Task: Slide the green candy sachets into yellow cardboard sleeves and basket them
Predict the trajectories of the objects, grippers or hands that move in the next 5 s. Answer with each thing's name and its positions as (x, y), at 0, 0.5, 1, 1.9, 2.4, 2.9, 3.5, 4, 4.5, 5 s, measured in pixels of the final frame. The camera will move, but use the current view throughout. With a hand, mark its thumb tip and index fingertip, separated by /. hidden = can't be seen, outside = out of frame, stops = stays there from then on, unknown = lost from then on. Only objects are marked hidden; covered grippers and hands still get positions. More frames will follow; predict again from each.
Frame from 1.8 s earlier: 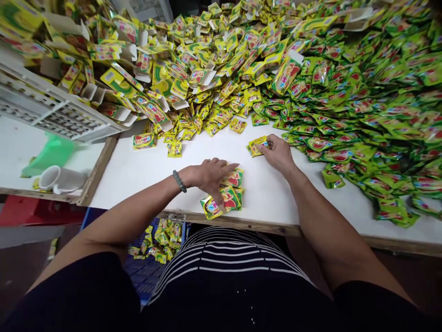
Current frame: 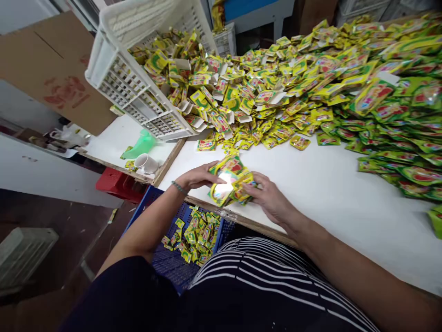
small bunch of yellow and green sachets: (244, 187) (199, 200) (289, 168) (304, 159) (327, 143) (314, 151) (307, 155) hidden hidden hidden
yellow cardboard candy sleeve: (207, 145) (207, 145) (209, 141) (235, 158) (286, 158) (286, 166) (293, 170) (291, 161) (291, 168) (294, 170)
left hand: (222, 184)/(230, 167) (164, 206)/(163, 194) (216, 139)/(214, 136) (242, 163)/(227, 156) (302, 150)/(289, 152) (299, 159)/(291, 155) (311, 156)/(300, 155) (306, 146)/(293, 138) (307, 154)/(296, 148) (308, 157)/(300, 150)
right hand: (239, 183)/(237, 180) (192, 201)/(200, 201) (284, 165)/(290, 164) (303, 156)/(304, 159) (325, 142)/(325, 150) (318, 150)/(314, 156) (313, 150)/(304, 161) (311, 149)/(307, 152) (306, 154)/(304, 148) (307, 154)/(302, 157)

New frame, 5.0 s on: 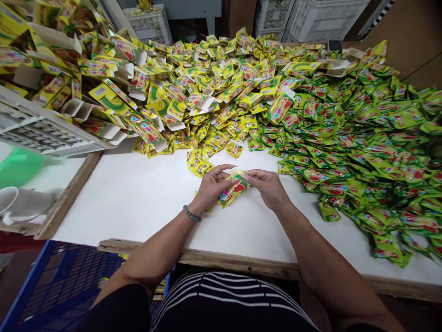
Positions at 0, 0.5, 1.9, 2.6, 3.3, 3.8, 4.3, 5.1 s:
yellow cardboard candy sleeve: (233, 188) (228, 187) (235, 213) stops
small yellow sachet: hidden hidden (221, 177) (227, 181) (228, 182) (243, 180) (244, 178) (255, 166)
green candy sachet: hidden hidden (283, 164) (249, 175) (234, 176) (253, 176) (255, 177) (266, 166)
bunch of empty yellow sleeves: hidden hidden hidden hidden hidden (69, 82) (93, 100) (154, 155)
left hand: (241, 182)/(235, 169) (233, 172)/(233, 167) (224, 173)/(216, 172) (226, 172)/(225, 172) (237, 180)/(229, 170) (180, 129)/(172, 123) (125, 95)/(111, 96) (223, 132)/(212, 123)
right hand: (240, 175)/(238, 175) (235, 185)/(230, 174) (284, 162)/(279, 164) (248, 171)/(252, 162) (237, 175)/(245, 176) (245, 176)/(248, 177) (249, 175)/(254, 175) (260, 164)/(263, 168)

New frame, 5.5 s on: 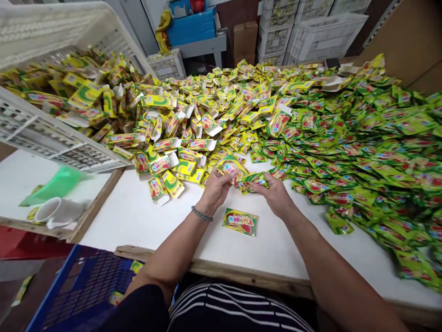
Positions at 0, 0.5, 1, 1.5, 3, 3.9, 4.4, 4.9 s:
green candy sachet: (256, 182) (262, 177) (264, 177) (257, 179) hidden hidden hidden hidden
yellow cardboard candy sleeve: (231, 171) (234, 187) (241, 190) (243, 195) (239, 193) (240, 193) (237, 223) (237, 223)
green candy sachet: hidden hidden hidden hidden hidden hidden (275, 171) (254, 177)
left hand: (236, 170)/(225, 161) (242, 187)/(234, 185) (247, 188)/(241, 184) (253, 195)/(250, 183) (245, 183)/(236, 174) (243, 178)/(238, 172) (236, 186)/(234, 183) (213, 181)/(218, 175)
right hand: (249, 183)/(249, 179) (257, 179)/(259, 178) (256, 179)/(269, 185) (251, 180)/(258, 179) (247, 183)/(243, 180) (241, 189)/(239, 174) (271, 174)/(272, 167) (259, 181)/(255, 179)

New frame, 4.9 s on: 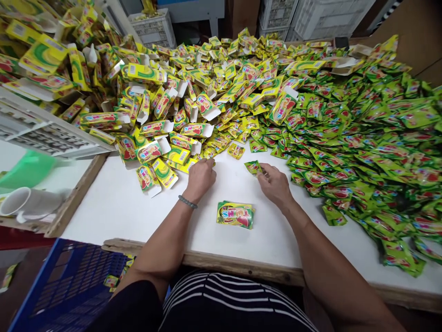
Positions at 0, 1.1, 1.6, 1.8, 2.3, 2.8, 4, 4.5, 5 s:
green candy sachet: (253, 168) (253, 178) (261, 174) (258, 176) (263, 168) (268, 164) (257, 170) (249, 167) (251, 172)
small yellow sachet: (209, 160) (243, 182) (249, 176) (246, 177) (250, 166) (257, 163) hidden hidden hidden
yellow cardboard candy sleeve: hidden hidden (184, 149) (184, 155) (216, 156) (235, 171) (238, 182) stops
left hand: (210, 171)/(215, 165) (247, 175)/(242, 171) (201, 151)/(186, 151) (188, 159)/(174, 150) (210, 157)/(202, 144) (236, 169)/(228, 162) (248, 179)/(244, 175) (248, 176)/(243, 169) (248, 182)/(244, 173)
right hand: (258, 172)/(253, 169) (244, 182)/(248, 171) (251, 176)/(256, 172) (251, 174)/(255, 170) (262, 167)/(261, 161) (265, 161)/(265, 157) (254, 169)/(257, 166) (258, 166)/(258, 161) (255, 169)/(268, 157)

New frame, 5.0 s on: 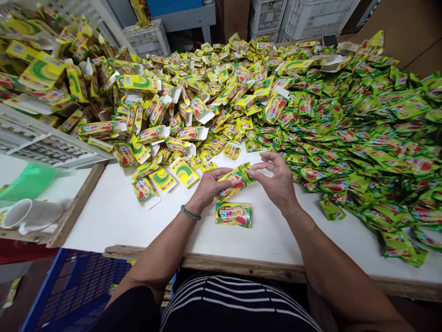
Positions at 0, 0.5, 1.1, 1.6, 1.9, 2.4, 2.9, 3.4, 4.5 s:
yellow cardboard candy sleeve: (233, 183) (229, 179) (232, 183) (230, 185) (232, 186) (235, 187) (238, 189) (240, 190) (229, 189)
left hand: (242, 183)/(239, 173) (235, 169)/(229, 163) (240, 174)/(232, 165) (237, 175)/(225, 167) (239, 177)/(229, 166) (242, 182)/(239, 168) (242, 182)/(243, 174) (241, 183)/(243, 172) (234, 173)/(228, 160)
right hand: (249, 169)/(261, 157) (246, 171)/(252, 156) (242, 175)/(241, 164) (237, 179)/(232, 169) (240, 175)/(237, 170) (242, 177)/(240, 173) (245, 179)/(245, 173) (247, 182)/(246, 175) (234, 182)/(229, 170)

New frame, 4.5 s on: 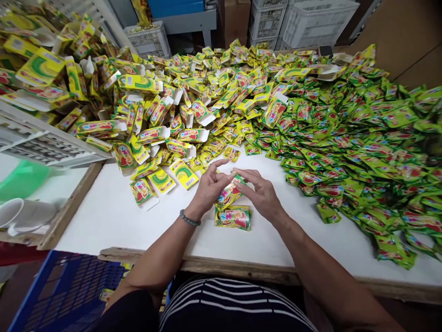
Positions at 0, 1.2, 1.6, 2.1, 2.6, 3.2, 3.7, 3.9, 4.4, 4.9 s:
yellow cardboard candy sleeve: (229, 191) (232, 240) stops
green candy sachet: hidden (241, 160) (249, 174) (233, 178) (246, 176) (249, 168) (243, 170) (240, 169) (234, 172) hidden
small yellow sachet: hidden (212, 182) (217, 177) (228, 185) (237, 181) (239, 170) (237, 174) hidden hidden hidden
yellow cardboard candy sleeve: (184, 174) (184, 174) (184, 174) (184, 174) (181, 173) (225, 185) (227, 186) (227, 184) (229, 184) (226, 181)
left hand: (235, 176)/(228, 163) (217, 183)/(210, 173) (219, 172)/(210, 177) (236, 178)/(227, 178) (194, 176)/(176, 168) (233, 187)/(224, 182) (240, 186)/(234, 180) (238, 183)/(233, 176) (240, 183)/(234, 174) (231, 173)/(223, 162)
right hand: (235, 184)/(230, 173) (245, 168)/(240, 164) (246, 173)/(247, 171) (233, 180)/(235, 175) (240, 176)/(242, 176) (246, 168)/(246, 167) (241, 170)/(239, 165) (235, 169)/(237, 160) (236, 169)/(237, 176) (232, 175)/(233, 167)

